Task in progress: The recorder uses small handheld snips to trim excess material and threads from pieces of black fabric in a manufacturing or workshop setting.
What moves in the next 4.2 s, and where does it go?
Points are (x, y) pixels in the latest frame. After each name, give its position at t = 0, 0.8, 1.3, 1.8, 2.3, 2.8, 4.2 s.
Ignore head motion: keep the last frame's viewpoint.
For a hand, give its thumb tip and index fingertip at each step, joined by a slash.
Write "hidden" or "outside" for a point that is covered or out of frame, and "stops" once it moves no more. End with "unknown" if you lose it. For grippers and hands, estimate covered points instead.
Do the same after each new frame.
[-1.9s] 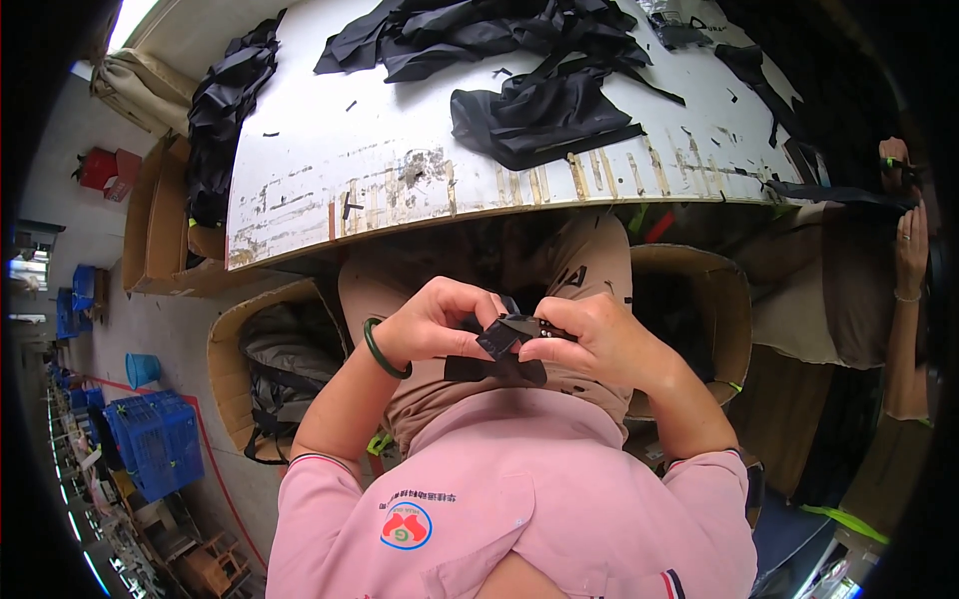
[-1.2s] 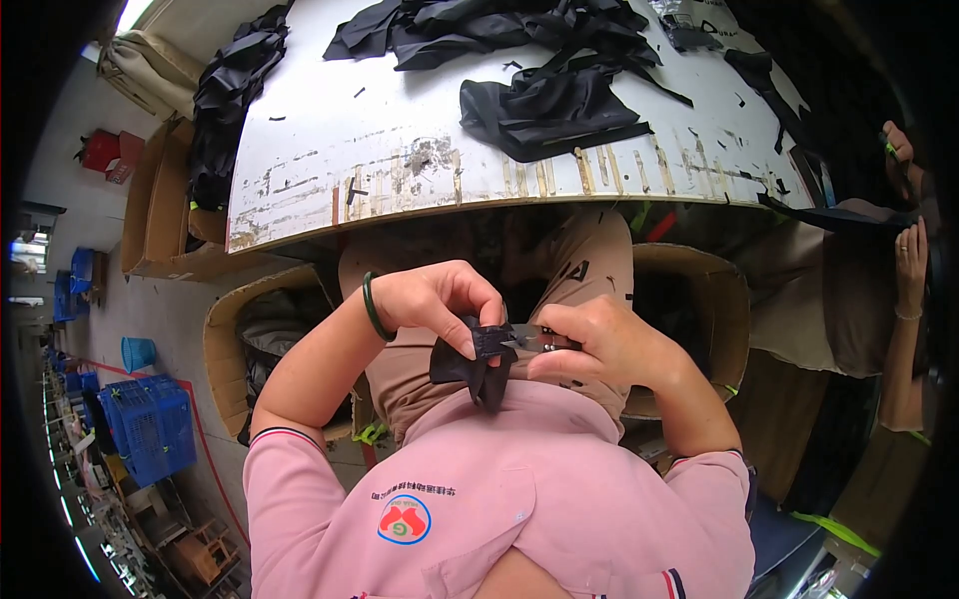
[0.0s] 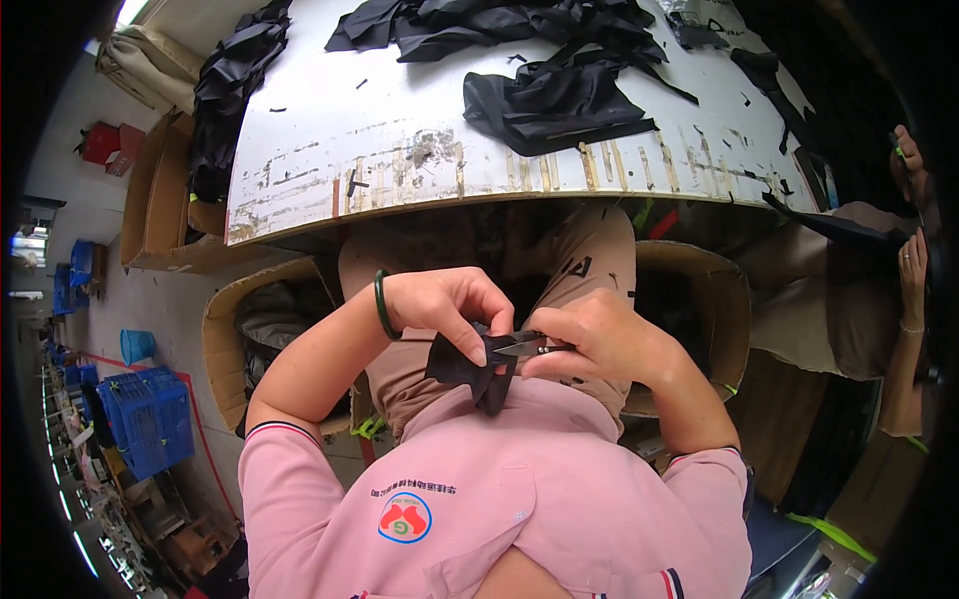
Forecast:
small metal thread snips: (533, 346) (554, 310) (543, 304) (537, 304) (537, 309) (634, 294) (543, 230)
black fabric piece: (475, 365) (492, 326) (492, 320) (489, 321) (489, 322) (567, 293) hidden
black fabric piece: (548, 109) (548, 109) (548, 109) (548, 109) (548, 109) (548, 109) (395, 188)
left hand: (481, 365)/(493, 358) (505, 310)/(508, 298) (509, 301)/(511, 291) (507, 309)/(507, 297) (507, 313)/(510, 304) (557, 321)/(567, 279) (288, 199)/(301, 166)
right hand: (529, 375)/(555, 343) (535, 349)/(570, 322) (525, 337)/(558, 314) (521, 333)/(558, 313) (524, 335)/(560, 317) (610, 301)/(624, 294) (513, 230)/(515, 218)

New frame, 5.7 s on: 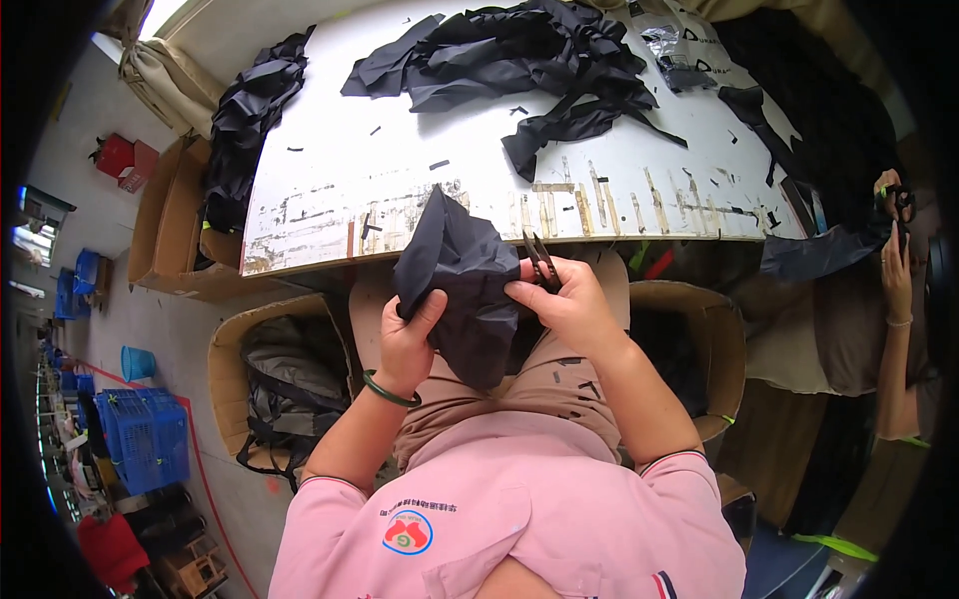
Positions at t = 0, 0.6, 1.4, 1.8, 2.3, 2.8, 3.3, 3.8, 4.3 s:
small metal thread snips: (542, 268) (551, 270) (568, 299) (518, 332) (556, 266) (539, 275) (537, 281) (537, 294) (543, 302)
black fabric piece: (462, 285) (486, 294) (497, 317) (497, 375) (522, 330) (513, 329) (514, 346) (513, 348) (498, 313)
left hand: (437, 294)/(450, 280) (493, 318)/(475, 265) (462, 319)/(462, 302) (505, 339)/(525, 323) (513, 318)/(510, 289) (496, 299)/(495, 288) (502, 324)/(494, 314) (501, 326)/(490, 320) (491, 307)/(483, 300)
right hand: (510, 288)/(517, 288) (518, 292)/(527, 290) (539, 314)/(542, 296) (485, 368)/(485, 360) (530, 283)/(530, 273) (522, 284)/(516, 277) (518, 300)/(512, 311) (510, 316)/(509, 314) (520, 327)/(540, 311)

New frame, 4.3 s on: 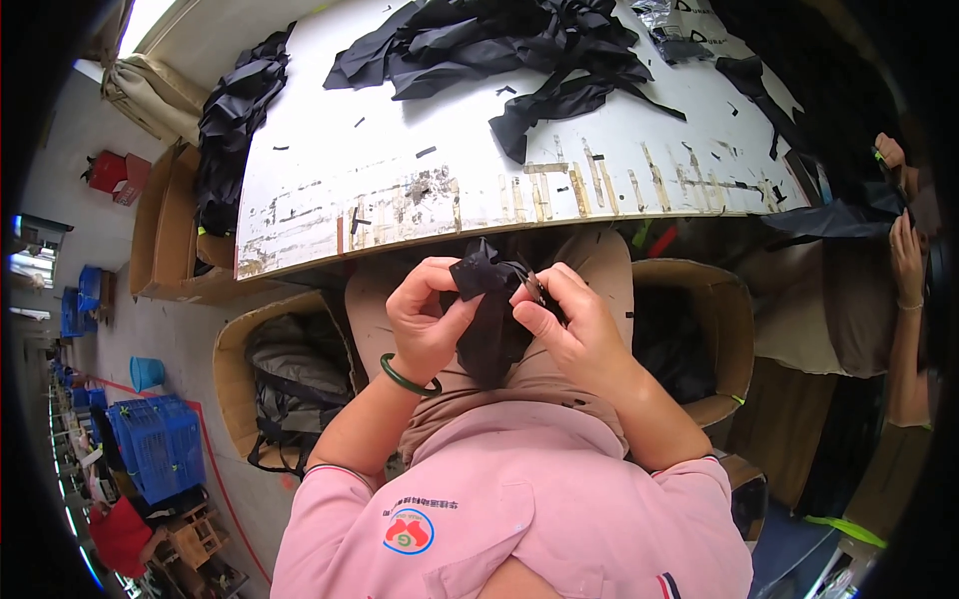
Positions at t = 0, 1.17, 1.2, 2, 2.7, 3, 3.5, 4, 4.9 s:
small metal thread snips: (535, 291) (519, 315) (519, 315) (546, 327) (548, 345) (544, 360) (536, 363) (553, 338) (538, 331)
black fabric piece: (489, 304) (498, 307) (498, 307) (505, 356) (494, 383) (477, 398) (471, 404) (487, 390) (520, 351)
left hand: (481, 298)/(472, 291) (492, 308)/(485, 306) (493, 310)/(487, 308) (498, 342)/(494, 328) (483, 365)/(492, 354) (479, 377)/(494, 367) (484, 385)/(497, 377) (495, 373)/(503, 362) (512, 335)/(513, 322)
right hand: (511, 318)/(533, 300) (493, 333)/(522, 328) (493, 332)/(522, 327) (530, 356)/(563, 339) (537, 376)/(569, 357) (536, 393)/(561, 363) (530, 394)/(555, 364) (541, 369)/(569, 346) (523, 360)/(550, 339)

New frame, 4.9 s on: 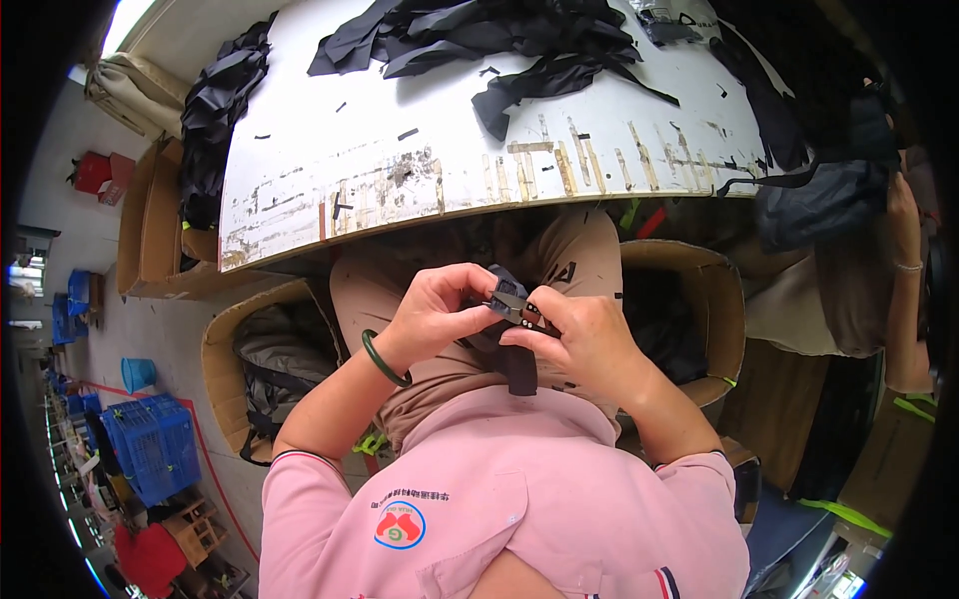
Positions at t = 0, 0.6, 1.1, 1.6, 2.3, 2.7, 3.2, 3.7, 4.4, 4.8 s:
small metal thread snips: (526, 311) (608, 289) (612, 327) (633, 283) (674, 382) (595, 167) (672, 50) outside (511, 213) (537, 196)
black fabric piece: (508, 332) (535, 325) (529, 307) (596, 248) hidden hidden hidden hidden hidden hidden
pile of black fabric pieces: (468, 30) (468, 30) (468, 30) (468, 30) (514, 5) (515, 31) (485, 53) stops
black fabric piece: hidden hidden hidden hidden hidden hidden (586, 60) (539, 164) (459, 254) (437, 250)
left hand: (499, 316)/(501, 303) (541, 321)/(543, 307) (545, 339)/(536, 306) (594, 297)/(606, 279) (494, 33)/(468, 1) (512, 123)/(507, 89) (523, 141)/(512, 57) (485, 199)/(459, 42) (445, 244)/(427, 234) (369, 230)/(365, 235)
right hand: (511, 341)/(539, 319) (582, 301)/(595, 300) (597, 327)/(593, 335) (609, 289)/(603, 284) (669, 382)/(675, 375) (584, 167)/(581, 127) (616, 21)/(629, 41) outside (471, 223)/(478, 210) (502, 204)/(504, 210)

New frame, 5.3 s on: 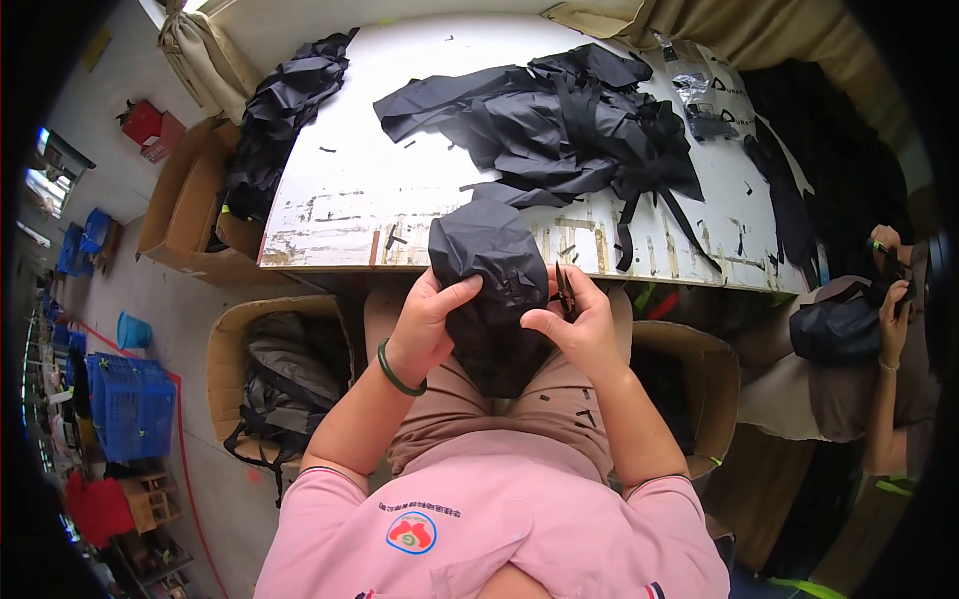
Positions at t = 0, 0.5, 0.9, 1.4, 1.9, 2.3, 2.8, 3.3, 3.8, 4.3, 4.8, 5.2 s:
small metal thread snips: (565, 294) (581, 297) (585, 313) (562, 322) (559, 340) (586, 301) (569, 302) (557, 305) (563, 347) (540, 349) stops
black fabric piece: (490, 285) (494, 297) (510, 352) (508, 354) (512, 384) (536, 349) (536, 342) (539, 357) (531, 319) (543, 322) stops
left hand: (477, 283)/(486, 255) (442, 272)/(440, 248) (521, 349)/(518, 314) (515, 346)/(513, 327) (538, 343)/(557, 328) (536, 350)/(539, 320) (521, 327)/(519, 316) (522, 345)/(521, 333) (512, 322)/(507, 313) (515, 328)/(510, 319) (521, 335)/(517, 327) (523, 340)/(521, 330)
right hand: (526, 315)/(537, 283) (549, 306)/(559, 317) (547, 322)/(558, 328) (546, 344)/(555, 321) (520, 369)/(524, 353) (552, 319)/(556, 305) (547, 312)/(543, 299) (538, 323)/(525, 323) (549, 364)/(547, 357) (518, 365)/(537, 370) (518, 362)/(539, 358) (524, 361)/(541, 360)

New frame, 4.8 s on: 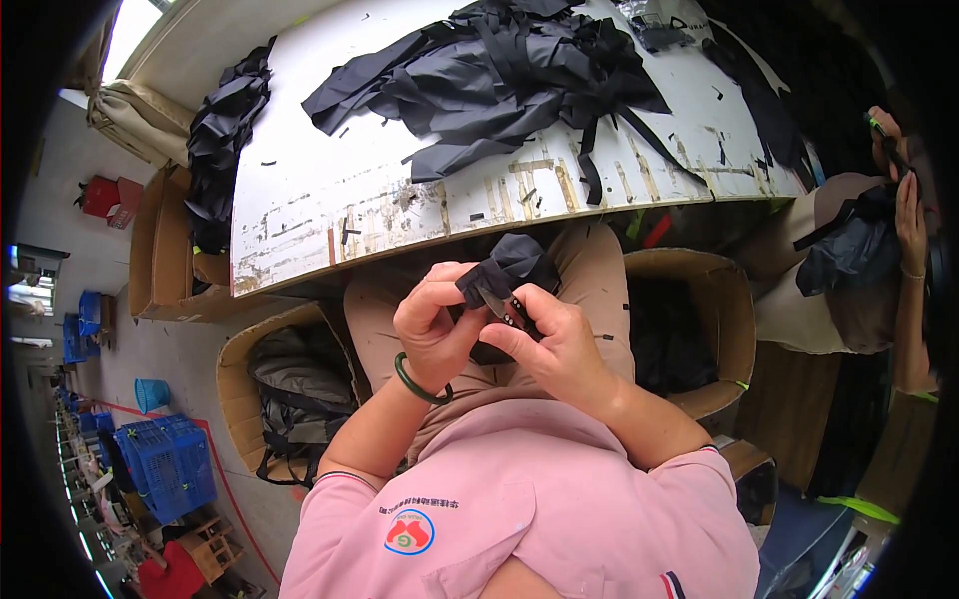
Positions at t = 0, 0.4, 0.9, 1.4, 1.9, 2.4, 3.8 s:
small metal thread snips: (511, 311) (513, 312) (537, 306) (544, 324) (546, 326) (547, 338) (541, 345)
black fabric piece: (506, 280) (511, 284) (495, 318) (512, 354) (510, 359) (491, 375) (479, 392)
left hand: (487, 303)/(476, 296) (490, 308)/(481, 299) (491, 320)/(484, 310) (496, 342)/(500, 327) (497, 345)/(501, 334) (472, 353)/(485, 337) (481, 369)/(496, 363)
right hand: (486, 335)/(511, 324) (492, 333)/(514, 326) (525, 329)/(539, 341) (527, 354)/(555, 335) (535, 350)/(559, 341) (540, 369)/(569, 354) (539, 374)/(562, 347)

